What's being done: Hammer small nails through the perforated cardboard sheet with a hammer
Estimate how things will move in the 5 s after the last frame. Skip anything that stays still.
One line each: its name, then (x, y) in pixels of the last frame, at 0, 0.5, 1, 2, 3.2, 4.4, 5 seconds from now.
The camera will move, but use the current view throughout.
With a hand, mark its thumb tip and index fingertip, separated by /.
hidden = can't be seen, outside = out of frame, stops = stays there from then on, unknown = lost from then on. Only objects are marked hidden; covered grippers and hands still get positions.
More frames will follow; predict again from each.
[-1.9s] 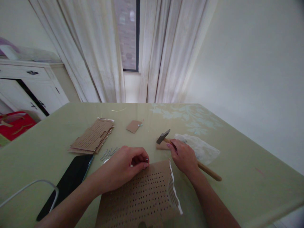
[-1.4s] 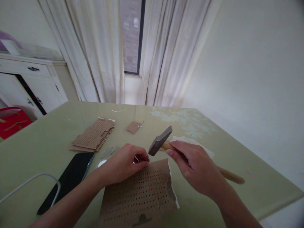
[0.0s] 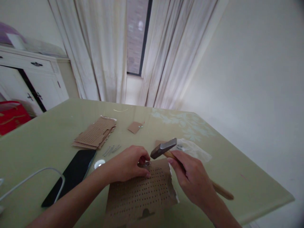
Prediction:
hammer with wooden handle: (173, 157) (167, 159) (172, 144) (170, 146) (169, 146) (173, 157) (174, 156)
small nail: (107, 151) (107, 151) (107, 151) (115, 145) (152, 162) stops
left hand: (151, 175)/(149, 164) (150, 176)/(149, 163) (149, 168)/(147, 169) (116, 142)/(113, 145) (150, 161)/(153, 166) (152, 164)/(152, 167) (152, 168)/(152, 168)
right hand: (169, 158)/(167, 162) (165, 159)/(164, 162) (169, 142)/(167, 146) (167, 144)/(166, 147) (167, 145)/(165, 147) (170, 158)/(169, 162) (170, 160)/(169, 163)

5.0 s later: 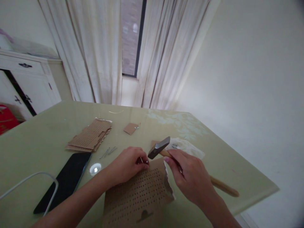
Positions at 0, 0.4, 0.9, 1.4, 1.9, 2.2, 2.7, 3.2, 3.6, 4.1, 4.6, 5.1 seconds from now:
hammer with wooden handle: (169, 155) (161, 164) (166, 142) (166, 146) (165, 147) (165, 147) (165, 146) (175, 150) (169, 157) (172, 156) (171, 157) (163, 160)
small nail: (106, 152) (106, 152) (105, 152) (105, 152) (139, 146) (148, 162) (149, 161) (149, 161) (148, 162) (149, 163) (148, 163) hidden
left hand: (148, 168)/(148, 168) (149, 174)/(146, 167) (110, 143)/(110, 147) (104, 153)/(101, 155) (141, 147)/(140, 143) (148, 159)/(148, 163) (149, 161)/(149, 164) (149, 161)/(150, 165) (147, 163)/(150, 166) (148, 164)/(149, 168) (151, 169)/(148, 166) (150, 168)/(147, 167)
right hand: (165, 159)/(164, 162) (161, 164)/(162, 168) (164, 140)/(163, 142) (164, 145)/(162, 146) (163, 146)/(162, 147) (162, 146)/(161, 147) (162, 146)/(161, 147) (170, 150)/(169, 155) (166, 157)/(167, 163) (168, 158)/(167, 161) (167, 158)/(166, 160) (163, 162)/(164, 165)

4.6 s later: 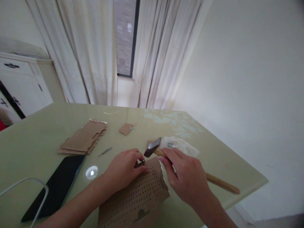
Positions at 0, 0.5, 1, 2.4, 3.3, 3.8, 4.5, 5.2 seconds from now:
hammer with wooden handle: (165, 155) (158, 159) (162, 146) (160, 146) (160, 146) (169, 150) (168, 151) (163, 159)
small nail: (104, 152) (104, 152) (104, 152) (148, 159) (149, 161) (150, 159) (149, 161) (147, 162)
left hand: (147, 168)/(144, 166) (146, 167)/(143, 166) (147, 165)/(144, 163) (146, 156)/(147, 159) (146, 158)/(148, 161) (149, 160)/(150, 164) (149, 161)/(150, 166) (148, 164)/(149, 165)
right hand: (162, 157)/(161, 159) (158, 160)/(159, 164) (159, 145)/(158, 147) (158, 144)/(157, 145) (157, 145)/(156, 145) (165, 149)/(163, 150) (164, 154)/(164, 155) (163, 160)/(162, 161)

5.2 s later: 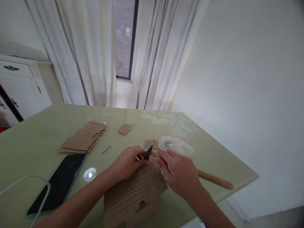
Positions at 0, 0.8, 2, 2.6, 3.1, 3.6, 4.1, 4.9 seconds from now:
hammer with wooden handle: (160, 156) (166, 146) (161, 143) (161, 144) (160, 144) (160, 144) (160, 144) (168, 145)
small nail: (106, 149) (106, 149) (117, 140) (148, 159) stops
left hand: (146, 162)/(147, 163) (150, 171)/(147, 164) (118, 142)/(118, 142) (149, 154)/(148, 159) (149, 155)/(150, 160) (149, 154)/(150, 159) (149, 155)/(150, 159) (149, 157)/(152, 160)
right hand: (159, 157)/(159, 158) (163, 146)/(163, 148) (159, 141)/(158, 142) (158, 142)/(157, 143) (158, 143)/(157, 143) (157, 143)/(156, 143) (157, 143)/(156, 144) (164, 143)/(161, 145)

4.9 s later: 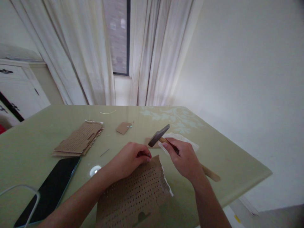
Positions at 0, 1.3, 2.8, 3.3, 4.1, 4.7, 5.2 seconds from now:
hammer with wooden handle: (169, 144) (166, 157) (163, 141) stops
small nail: (149, 157) (151, 158) (147, 166) hidden hidden hidden hidden
small nail: (105, 153) (105, 153) (106, 149) (144, 156) (154, 159) stops
left hand: (148, 158)/(151, 161) (151, 162)/(150, 165) (102, 151)/(102, 152) (143, 154)/(142, 160) (153, 159)/(152, 162) stops
right hand: (164, 142)/(161, 144) (166, 159)/(166, 161) (161, 141)/(160, 139) (160, 141)/(159, 141) stops

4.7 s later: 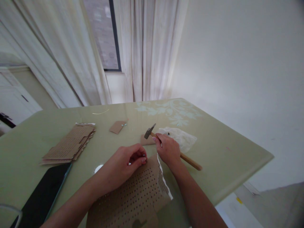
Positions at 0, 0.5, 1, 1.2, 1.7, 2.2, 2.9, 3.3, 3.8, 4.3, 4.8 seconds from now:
hammer with wooden handle: (158, 137) (158, 138) (157, 137) (161, 136) (165, 152) (170, 148) (167, 154) (172, 141) (157, 135) (159, 139) (157, 144)
large perforated cardboard sheet: (129, 195) (129, 195) (129, 195) (129, 195) (129, 195) (129, 195) (131, 196) (132, 195) (133, 190) (129, 189) (126, 193)
small nail: (146, 158) (146, 159) (147, 158) (147, 158) (145, 161) (144, 162) (143, 165) hidden hidden hidden hidden
left hand: (146, 158)/(146, 162) (147, 159)/(146, 161) (146, 158)/(147, 161) (147, 158)/(148, 163) (147, 160)/(151, 164) (148, 160)/(150, 165) (150, 168)/(147, 166) (147, 168)/(146, 159) (146, 181)/(151, 163) (144, 166)/(143, 162) (141, 160)/(143, 163)
right hand: (155, 137)/(155, 137) (155, 137)/(154, 138) (155, 137)/(154, 138) (159, 136)/(157, 137) (163, 153)/(163, 153) (165, 151)/(163, 147) (163, 157)/(162, 154) (168, 142)/(167, 137) (153, 135)/(153, 132) (155, 139)/(155, 136) (154, 144)/(155, 141)

